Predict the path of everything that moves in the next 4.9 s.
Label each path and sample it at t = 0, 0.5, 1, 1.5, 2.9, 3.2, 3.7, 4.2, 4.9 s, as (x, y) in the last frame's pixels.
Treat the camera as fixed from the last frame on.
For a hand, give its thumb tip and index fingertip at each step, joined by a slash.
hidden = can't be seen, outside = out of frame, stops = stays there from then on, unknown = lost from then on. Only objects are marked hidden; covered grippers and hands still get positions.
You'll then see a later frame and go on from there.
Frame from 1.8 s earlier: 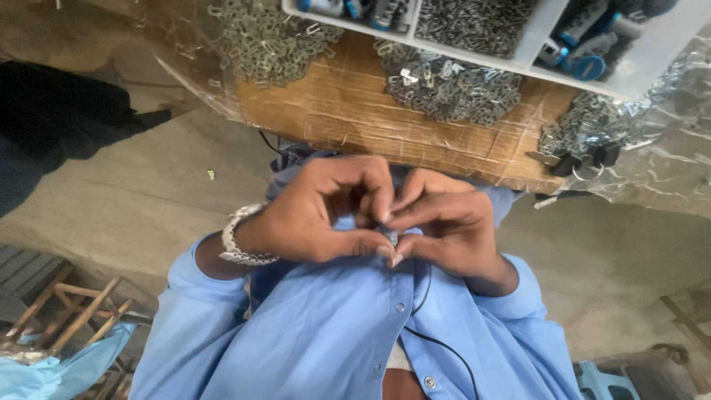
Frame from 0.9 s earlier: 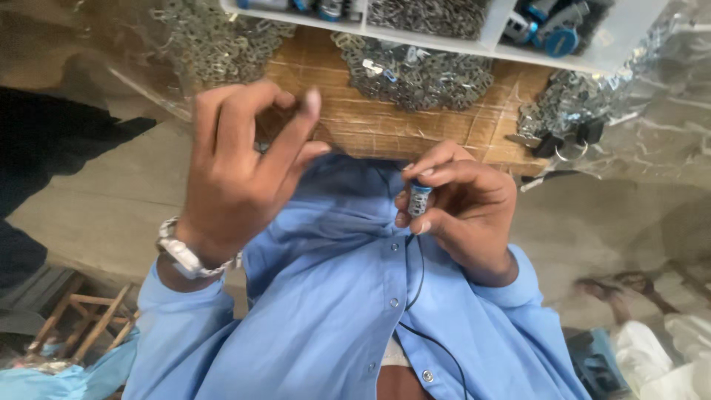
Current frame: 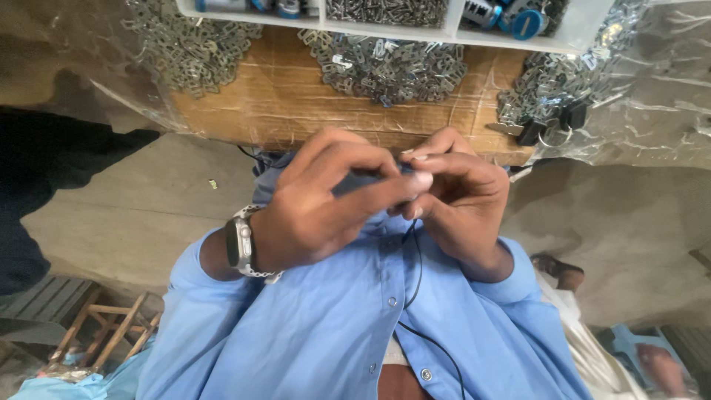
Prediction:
silver lock cylinder with blue cap: (409, 178) (401, 190) (396, 216) (435, 191) (410, 195) (435, 185) (418, 182) (507, 209) (377, 181)
black-headed keys on a ring: (552, 126) (552, 126) (552, 126) (552, 126) (552, 126) (552, 126) (552, 126) (552, 126) (326, 183)
left hand: (392, 204)/(401, 184) (391, 199)/(386, 184) (386, 228)/(381, 195) (381, 158)/(388, 118) (394, 195)/(392, 156) (358, 152)/(365, 139) (397, 196)/(410, 185) (480, 212)/(494, 181) (374, 184)/(379, 157)
right hand: (409, 207)/(416, 169) (397, 217)/(408, 172) (399, 237)/(397, 202) (441, 218)/(442, 168) (408, 225)/(414, 182) (430, 210)/(444, 169) (411, 208)/(425, 165) (518, 237)/(515, 193) (388, 182)/(386, 154)

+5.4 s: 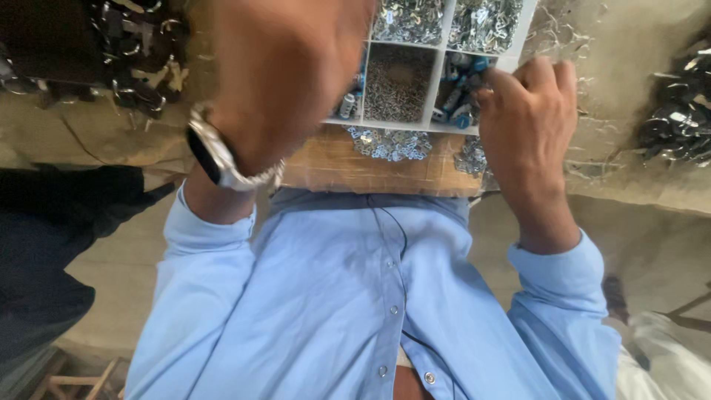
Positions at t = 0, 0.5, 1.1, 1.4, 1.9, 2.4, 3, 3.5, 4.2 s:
silver lock cylinder with blue cap: hidden (452, 79) (434, 97) (429, 101) (431, 86) (427, 95) (427, 89) (426, 94) (419, 108)
left hand: (335, 30)/(333, 21) (398, 95)/(390, 88) (417, 98)/(419, 82) (416, 102)/(417, 86) (399, 91)/(394, 85) (417, 94)/(417, 83) (397, 89)/(397, 76) (411, 96)/(411, 82) (416, 108)/(409, 91)
right hand: (488, 92)/(492, 75) (460, 90)/(457, 66) (423, 115)/(444, 89) (418, 113)/(440, 98) (422, 103)/(444, 72) (423, 105)/(441, 82) (419, 105)/(439, 74) (422, 105)/(440, 77) (412, 123)/(429, 110)

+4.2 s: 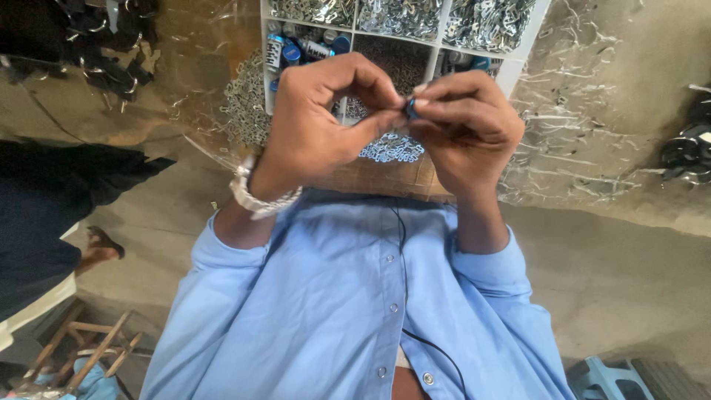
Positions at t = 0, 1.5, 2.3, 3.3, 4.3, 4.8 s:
silver lock cylinder with blue cap: (411, 108) (435, 82) (426, 97) (425, 92) (435, 84) (433, 90)
left hand: (405, 110)/(397, 90) (390, 76)/(399, 55) (414, 101)/(395, 84) (409, 98)/(402, 82) (383, 87)/(392, 63) (415, 92)/(402, 78)
right hand: (406, 121)/(423, 109) (424, 102)/(453, 63) (414, 111)/(438, 93) (417, 106)/(437, 83) (424, 100)/(451, 76) (424, 98)/(446, 83)

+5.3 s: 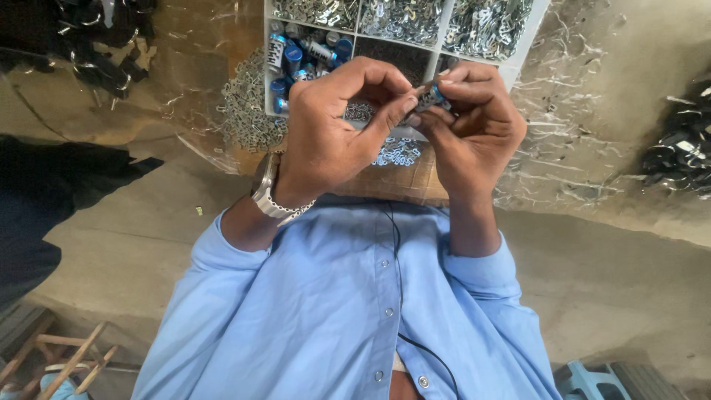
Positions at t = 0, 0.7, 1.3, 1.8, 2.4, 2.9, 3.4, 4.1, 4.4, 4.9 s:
silver lock cylinder with blue cap: (431, 97) (432, 97) (463, 103) (472, 246) (481, 223) (524, 187) (444, 226) (391, 226) (388, 223) (411, 228)
black-headed keys on a ring: hidden hidden hidden hidden (403, 213) (483, 186) stops
left hand: (412, 97)/(404, 82) (415, 100)/(403, 90) (392, 86)/(393, 81) (533, 203)/(545, 195) (416, 224)/(420, 218) (418, 201)/(435, 196) (341, 193)/(346, 181) (334, 173)/(302, 125) (325, 182)/(309, 143) (348, 212)/(348, 210)
right hand: (419, 109)/(444, 88) (417, 116)/(446, 92) (451, 136)/(485, 98) (462, 258)/(486, 245) (471, 235)/(494, 221) (513, 201)/(550, 184) (430, 241)/(455, 218) (384, 234)/(397, 213) (381, 237)/(393, 215) (402, 243)/(418, 218)

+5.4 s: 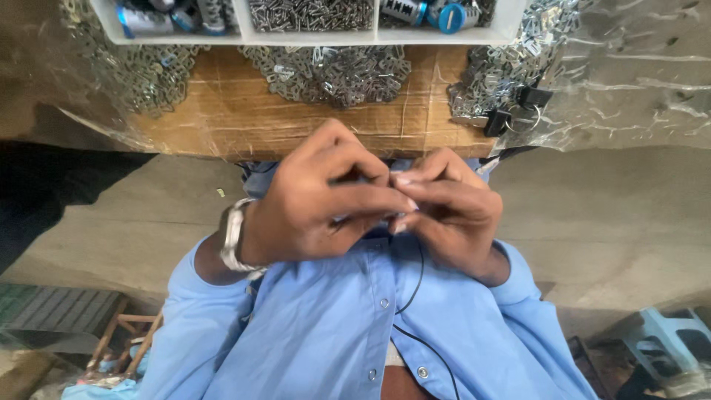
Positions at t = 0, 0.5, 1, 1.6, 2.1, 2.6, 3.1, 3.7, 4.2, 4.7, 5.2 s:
silver lock cylinder with blue cap: (443, 196) (474, 203) (428, 185) (390, 179) (386, 193) (380, 186) (357, 175) (360, 184) (376, 200) (407, 178) (370, 172)
left hand: (385, 209)/(398, 194) (436, 151)/(437, 89) (377, 178)/(375, 171) (358, 192)/(365, 182) (359, 192)/(353, 167) (334, 205)/(329, 194) (323, 202)/(321, 192) (281, 110)/(232, 63) (267, 150)/(263, 132) (384, 198)/(381, 184) (295, 141)/(259, 97)
right hand: (396, 224)/(402, 187) (462, 221)/(484, 185) (418, 205)/(438, 164) (386, 210)/(398, 169) (384, 221)/(390, 184) (378, 210)/(389, 166) (356, 201)/(361, 166) (360, 206)/(360, 166) (373, 216)/(375, 182) (400, 204)/(411, 165) (365, 198)/(371, 155)

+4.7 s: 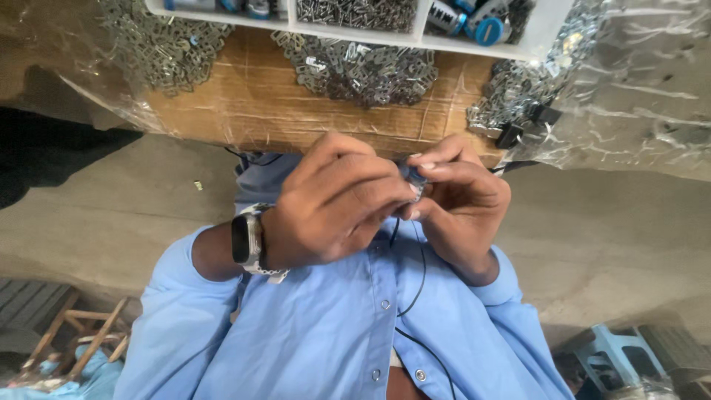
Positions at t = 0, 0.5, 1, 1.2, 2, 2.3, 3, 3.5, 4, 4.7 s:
silver lock cylinder with blue cap: (414, 183) (379, 175) (380, 193) (385, 196) (369, 215) (394, 206) (421, 188) (405, 181) (395, 176) (587, 198)
left hand: (395, 201)/(397, 186) (312, 136)/(282, 89) (284, 147)/(284, 127) (256, 117)/(253, 107) (366, 229)/(365, 204) (379, 226)/(382, 198) (374, 173)/(375, 141) (321, 168)/(332, 156) (327, 174)/(337, 162) (491, 160)/(507, 136)
right hand: (406, 208)/(420, 171) (371, 199)/(382, 158) (374, 211)/(382, 170) (382, 217)/(393, 175) (371, 230)/(378, 197) (389, 229)/(401, 195) (409, 219)/(424, 172) (394, 202)/(416, 155) (390, 199)/(408, 158) (591, 216)/(589, 192)

